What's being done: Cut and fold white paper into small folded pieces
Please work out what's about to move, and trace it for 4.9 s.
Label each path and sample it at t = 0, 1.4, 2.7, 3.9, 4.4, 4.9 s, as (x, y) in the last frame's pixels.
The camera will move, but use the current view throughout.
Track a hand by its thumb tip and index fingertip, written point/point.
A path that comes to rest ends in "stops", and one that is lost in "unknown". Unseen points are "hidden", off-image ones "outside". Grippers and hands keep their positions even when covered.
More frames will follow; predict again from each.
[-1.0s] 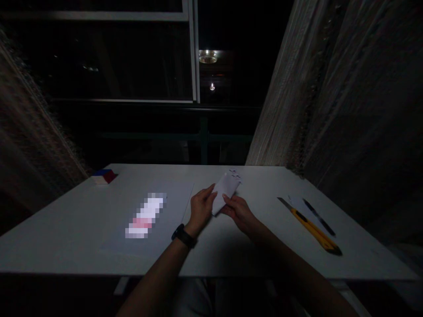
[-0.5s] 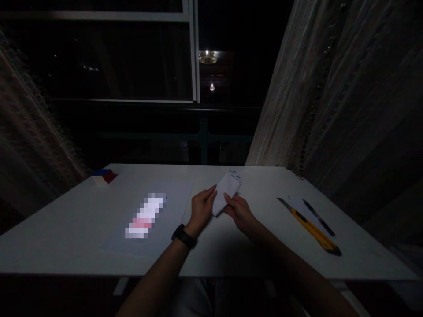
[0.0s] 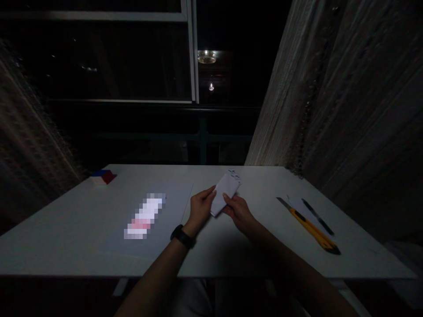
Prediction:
folded white paper: (224, 193) (222, 192) (216, 209) stops
right hand: (224, 195)/(221, 195) (228, 193)/(224, 197) (222, 201)/(224, 207) (222, 200)/(221, 202) (222, 200)/(221, 200) (221, 198)/(219, 197)

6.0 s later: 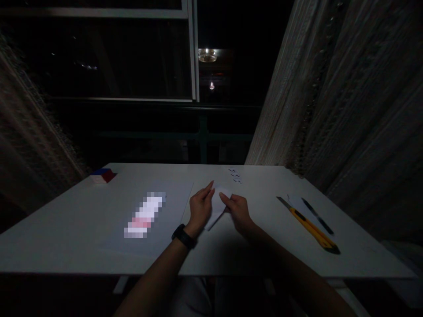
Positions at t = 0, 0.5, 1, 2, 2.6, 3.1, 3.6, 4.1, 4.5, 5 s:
folded white paper: (218, 207) (217, 207) (218, 206) (220, 201) (229, 205) (227, 208) (228, 209) (225, 208) (223, 203) (222, 197)
left hand: (214, 191)/(214, 182) (214, 191)/(213, 183) (213, 191)/(213, 183) (216, 192)/(216, 185) (224, 198)/(222, 199) (222, 195)/(220, 200) (222, 195)/(220, 201) (221, 194)/(218, 201) (216, 191)/(215, 196) (216, 190)/(217, 195)
right hand: (222, 195)/(218, 198) (226, 192)/(220, 200) (228, 192)/(224, 199) (234, 188)/(227, 192) (234, 188)/(232, 195) (231, 190)/(231, 197) (231, 189)/(231, 197) (232, 189)/(233, 199) (228, 191)/(232, 202) (229, 192)/(230, 199)

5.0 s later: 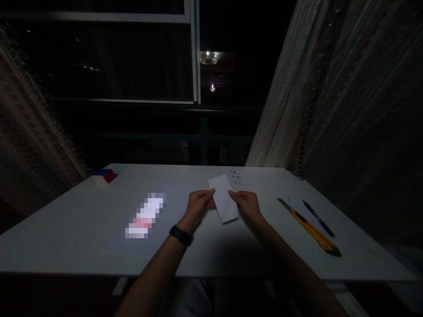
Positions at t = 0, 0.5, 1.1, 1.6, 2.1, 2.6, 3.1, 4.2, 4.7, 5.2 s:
folded white paper: (223, 198) (221, 197) (215, 203) (212, 203) stops
left hand: (216, 191)/(217, 196) (217, 193)/(216, 199) (214, 192)/(216, 190) (210, 190)/(208, 188) (208, 187)/(206, 187) (210, 189)/(209, 188) (217, 194)/(215, 189) (219, 196)/(212, 191) (215, 193)/(209, 188) (220, 196)/(214, 189)
right hand: (229, 193)/(231, 200) (227, 194)/(230, 203) (223, 199)/(227, 208) (220, 201)/(227, 211) (221, 201)/(230, 213) (223, 199)/(225, 207) (222, 200)/(221, 203) (221, 203)/(222, 212) (222, 207)/(223, 216) (232, 205)/(230, 203)

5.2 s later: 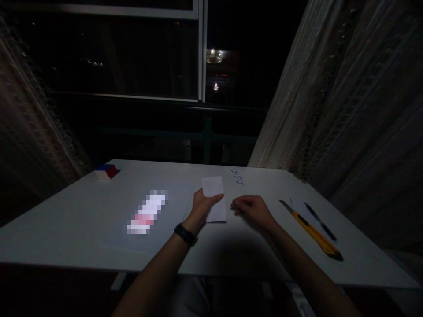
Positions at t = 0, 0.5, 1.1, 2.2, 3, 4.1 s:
folded white paper: (214, 200) (225, 207) (227, 215) (227, 214) (221, 206) (227, 202)
left hand: (223, 195)/(217, 188) (233, 212)/(230, 199) (235, 221)/(233, 209) (229, 199)/(230, 203) (213, 189)/(211, 195) (224, 194)/(224, 191)
right hand: (235, 205)/(233, 203) (235, 211)/(226, 184) (248, 201)/(238, 181) (234, 193)/(236, 202) (233, 198)/(231, 198) (232, 201)/(237, 207)

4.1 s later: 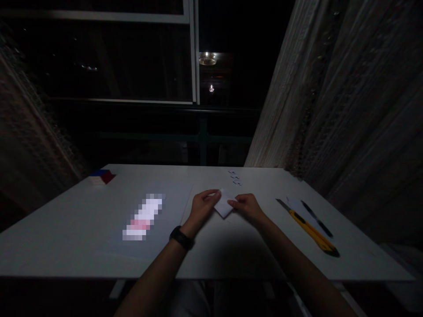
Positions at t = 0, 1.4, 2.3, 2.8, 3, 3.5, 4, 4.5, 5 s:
folded white paper: (223, 203) (225, 208) (229, 210) (230, 213) (230, 215) (230, 213) (229, 214) (228, 211) (227, 211)
left hand: (220, 195)/(220, 192) (223, 198)/(219, 193) (225, 201)/(223, 197) (225, 206)/(225, 201) (226, 207)/(226, 202) (225, 206)/(225, 200) (225, 207)/(225, 201) (223, 200)/(223, 198) (222, 200)/(223, 198)
right hand: (229, 201)/(233, 208) (229, 196)/(229, 199) stops

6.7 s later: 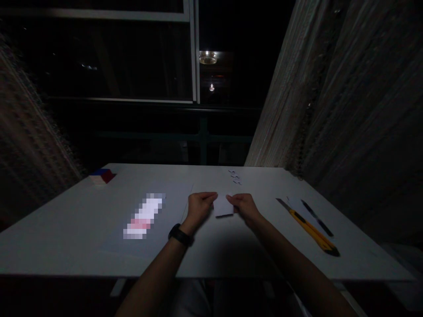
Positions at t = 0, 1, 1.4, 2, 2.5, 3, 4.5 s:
folded white paper: (223, 205) (222, 202) (218, 219) (217, 217) (217, 215) (219, 221) (222, 213)
left hand: (217, 196)/(217, 194) (215, 194)/(214, 194) (223, 201)/(221, 205) (220, 199)/(217, 204) (220, 197)/(217, 205) (222, 201)/(219, 207) (222, 198)/(222, 199)
right hand: (226, 196)/(229, 205) (224, 198)/(229, 207) (220, 211)/(227, 217) (220, 207)/(230, 217) (225, 204)/(226, 209) (224, 209)/(223, 211) (225, 203)/(226, 207)

